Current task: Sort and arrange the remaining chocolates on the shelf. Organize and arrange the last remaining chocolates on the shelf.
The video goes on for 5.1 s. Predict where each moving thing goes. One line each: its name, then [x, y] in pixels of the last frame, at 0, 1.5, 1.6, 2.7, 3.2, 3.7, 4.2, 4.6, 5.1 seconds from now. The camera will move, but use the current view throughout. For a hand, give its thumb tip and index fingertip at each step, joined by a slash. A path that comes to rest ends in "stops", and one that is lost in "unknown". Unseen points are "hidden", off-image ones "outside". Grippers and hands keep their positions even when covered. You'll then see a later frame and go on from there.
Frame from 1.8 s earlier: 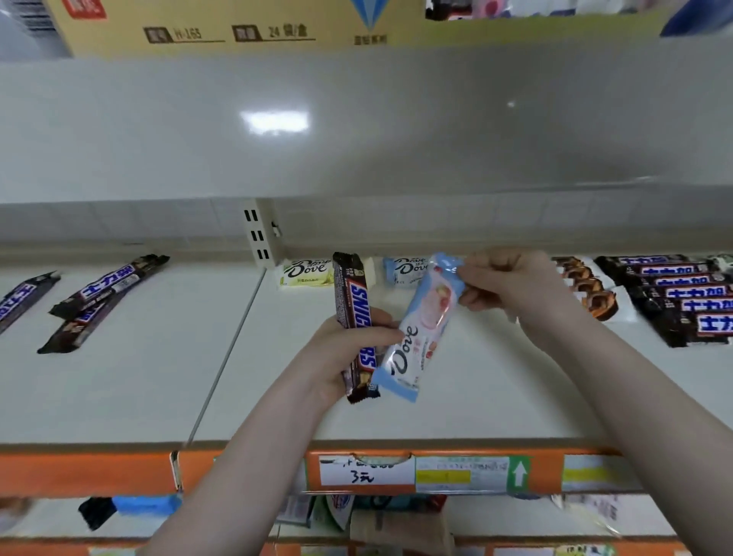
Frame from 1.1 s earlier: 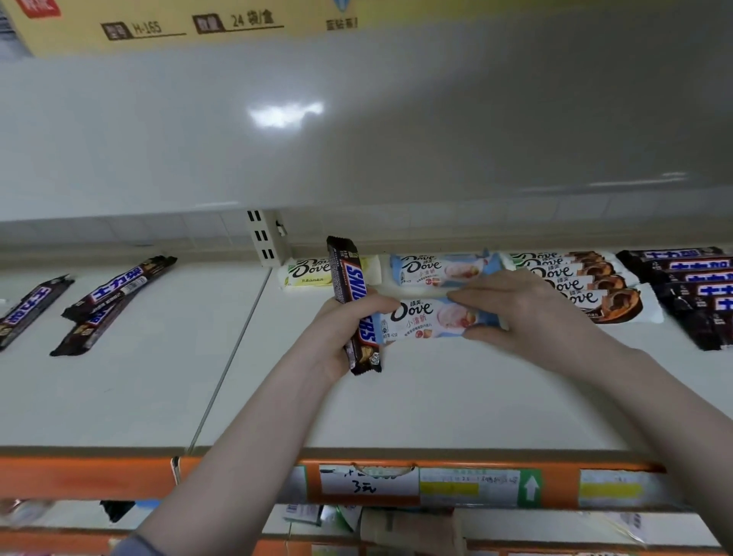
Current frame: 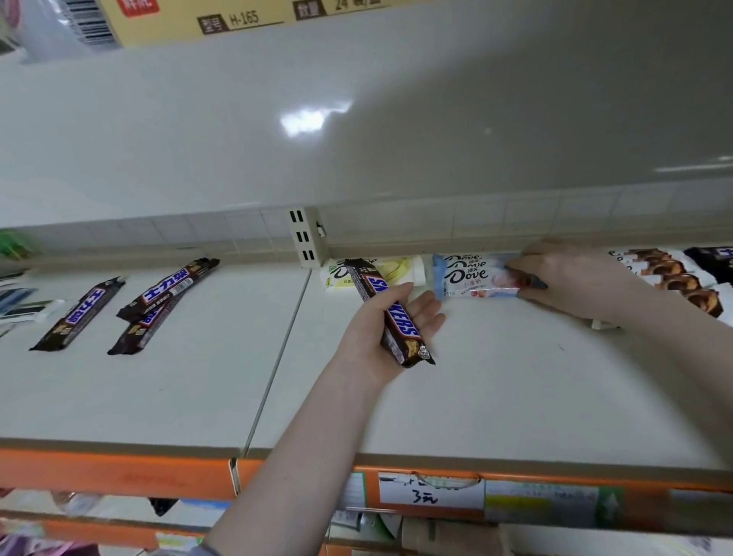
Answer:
brown Snickers bar: [391, 313] outside outside outside outside outside outside outside hidden
left hand: [420, 290]/[417, 299] outside outside outside outside outside outside [540, 497]/[468, 426] [6, 538]/outside
right hand: [510, 280]/[504, 265] outside outside outside outside outside outside [681, 451]/[659, 381] [183, 439]/[209, 379]

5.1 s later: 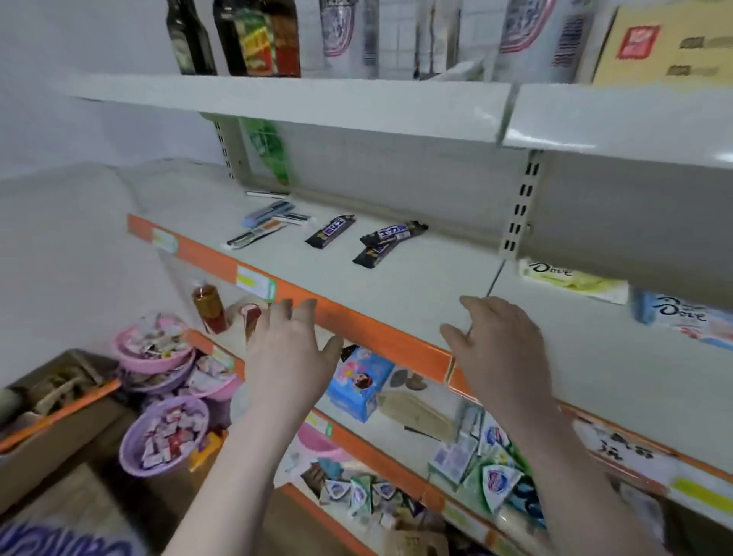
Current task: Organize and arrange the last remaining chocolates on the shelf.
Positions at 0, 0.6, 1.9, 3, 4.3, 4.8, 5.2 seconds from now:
brown Snickers bar: [331, 230] [331, 230] [323, 231] [332, 241] [534, 324] [691, 392] outside
white Dove bar with blue and brown swirl: [292, 218] [292, 218] [292, 218] [304, 224] [426, 279] [548, 322] outside
light blue and pink Dove bar: [267, 212] [267, 212] [267, 212] [302, 216] [419, 272] [537, 314] outside
white Dove bar with orange and brown swirl: [254, 235] [254, 235] [264, 207] [289, 216] [402, 325] [507, 368] outside
left hand: [336, 329]/[310, 293] [285, 234]/[256, 207] [270, 203]/[258, 212] [292, 227]/[292, 213] [438, 281]/[445, 273] [577, 327]/[568, 319] outside
right hand: [444, 321]/[461, 294] [322, 224]/[337, 222] [316, 236]/[328, 227] [326, 242]/[342, 234] [539, 334]/[532, 309] [710, 400]/[700, 375] outside

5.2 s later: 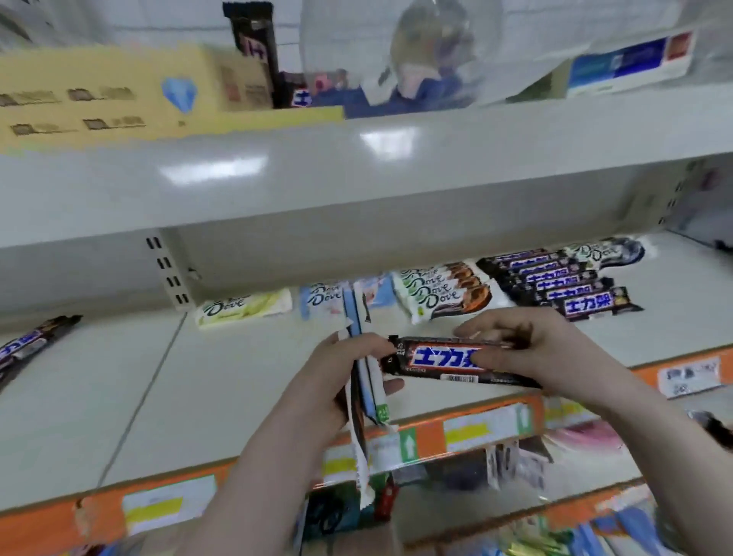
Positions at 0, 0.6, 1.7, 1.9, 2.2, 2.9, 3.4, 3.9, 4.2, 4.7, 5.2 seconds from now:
brown Snickers bar: [458, 360] [603, 318] [571, 323] [573, 324] [572, 324] [587, 321] stops
white Dove bar with blue and brown swirl: [371, 361] [563, 317] [541, 316] [535, 312] [542, 316] [574, 314] [488, 323] [462, 335] [535, 318] [674, 286] [657, 289]
light blue and pink Dove bar: [360, 355] [555, 315] [541, 312] [539, 313] [547, 316] [581, 321] [488, 349] [442, 339] [515, 334] [652, 288] [648, 274]
white Dove bar with orange and brown swirl: [355, 422] [586, 374] [570, 365] [569, 365] [574, 367] [627, 366] [527, 405] [439, 395] [519, 384] [685, 347] [668, 317]
left hand: [393, 350]/[385, 346] [594, 306]/[577, 305] [570, 305]/[564, 302] [565, 299]/[562, 301] [551, 285]/[573, 300] [600, 299]/[600, 289] [506, 327]/[507, 332] [474, 320]/[477, 320] [557, 309]/[550, 310] [677, 277]/[667, 281] [664, 266]/[680, 264]
right hand: [470, 358]/[453, 336] [637, 304]/[631, 291] [618, 323]/[590, 298] [620, 322]/[592, 299] [619, 319]/[592, 298] [626, 323]/[601, 300] [535, 336]/[530, 330] [487, 272]/[473, 267] [568, 260]/[564, 258] outside [703, 300]/[688, 268]

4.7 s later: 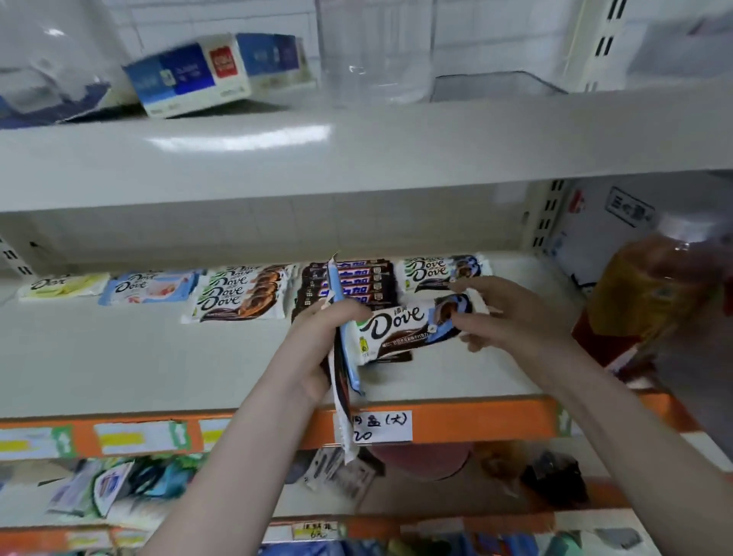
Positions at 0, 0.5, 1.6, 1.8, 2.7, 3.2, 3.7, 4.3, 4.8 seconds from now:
white Dove bar with blue and brown swirl: [415, 324] [422, 323] [446, 282] [448, 283] stops
light blue and pink Dove bar: [345, 326] [362, 309] [328, 293] [329, 293] [291, 328] [103, 328] [34, 329] [69, 302] [82, 310]
white Dove bar with orange and brown swirl: [341, 395] [357, 360] [334, 340] [336, 340] [311, 375] [115, 375] outside [3, 366] [16, 355]
left hand: [375, 318]/[361, 321] [390, 302]/[389, 303] [347, 276]/[342, 278] [348, 277]/[344, 278] [295, 296]/[303, 274] [100, 302]/[137, 304] [34, 304]/[45, 302] [45, 322]/[27, 313] [48, 307]/[18, 298]
right hand: [447, 316]/[448, 287] [438, 346]/[435, 307] [461, 288]/[458, 276] [460, 286]/[450, 265] [315, 347]/[316, 322] [111, 352]/[111, 345] [47, 282]/[41, 280] [107, 261]/[94, 264] [120, 296]/[129, 269]

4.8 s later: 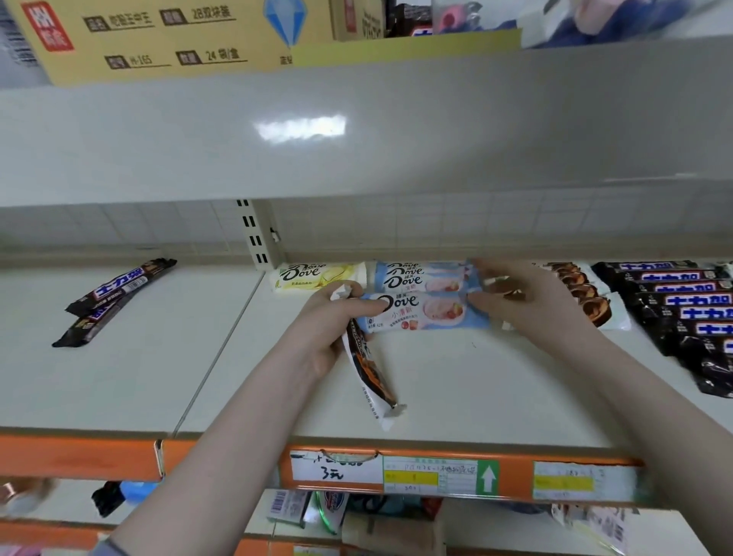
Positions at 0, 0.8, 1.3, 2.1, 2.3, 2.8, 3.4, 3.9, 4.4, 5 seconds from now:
light blue and pink Dove bar: [424, 311] [423, 296] [419, 295] [433, 297] stops
white Dove bar with orange and brown swirl: [366, 361] [365, 369] [362, 369] [424, 344] [508, 355] [652, 367] [610, 333] [595, 325] [596, 324] [605, 330]
left hand: [390, 306]/[363, 293] [354, 307]/[352, 309] [355, 308]/[344, 312] [377, 265]/[393, 261] [434, 265]/[458, 263] [560, 347]/[576, 339] [546, 338]/[546, 302] [541, 339]/[529, 302] [546, 336]/[532, 295] [382, 401]/[328, 366]
right hand: [469, 296]/[468, 264] [450, 309]/[440, 284] [447, 304]/[439, 283] [488, 347]/[475, 336] [532, 372]/[515, 346] [662, 378]/[638, 341] [630, 323]/[604, 309] [618, 336]/[593, 301] [615, 329]/[590, 300] [471, 394]/[466, 353]

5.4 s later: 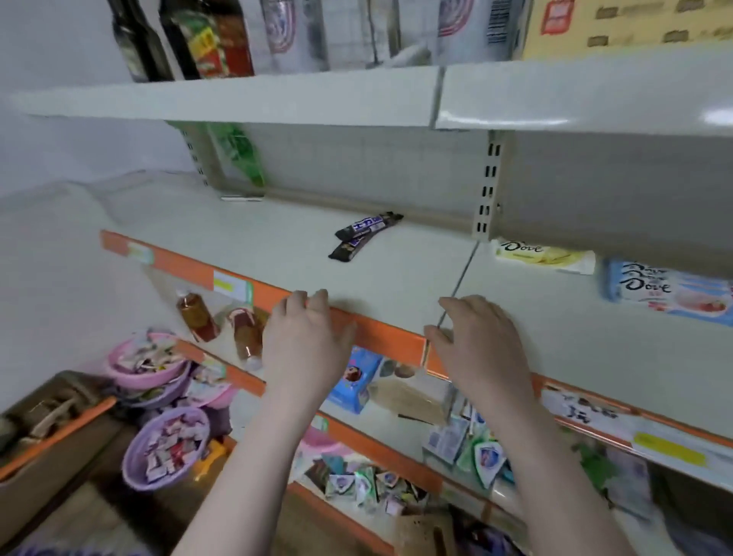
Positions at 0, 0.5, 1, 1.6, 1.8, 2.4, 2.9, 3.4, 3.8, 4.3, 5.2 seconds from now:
brown Snickers bar: [369, 225] [369, 225] [353, 218] [308, 220] [308, 225] [306, 248] [296, 227] [434, 260] [546, 294] [725, 326] outside
brown Snickers bar: [350, 245] [350, 245] [350, 245] [292, 227] [291, 230] [305, 245] [271, 229] [385, 268] [423, 294] [584, 345] outside
white chocolate bar with olive and brown stripes: [242, 197] [242, 197] [242, 197] [244, 196] [250, 202] [243, 226] [256, 238] [370, 283] [412, 300] [589, 279] outside
left hand: [352, 316]/[321, 290] [265, 240]/[247, 224] [250, 207]/[241, 190] [245, 201]/[246, 191] [245, 201]/[248, 200] [243, 231]/[246, 223] [262, 227]/[269, 233] [401, 261]/[405, 266] [457, 277]/[453, 275] [653, 326]/[639, 322] outside
right hand: [428, 318]/[439, 299] [335, 235]/[356, 227] [318, 225]/[335, 227] [294, 225]/[295, 214] [295, 232]/[306, 207] [285, 243]/[302, 240] [273, 218]/[274, 213] [408, 247]/[420, 240] [535, 282]/[545, 275] outside outside

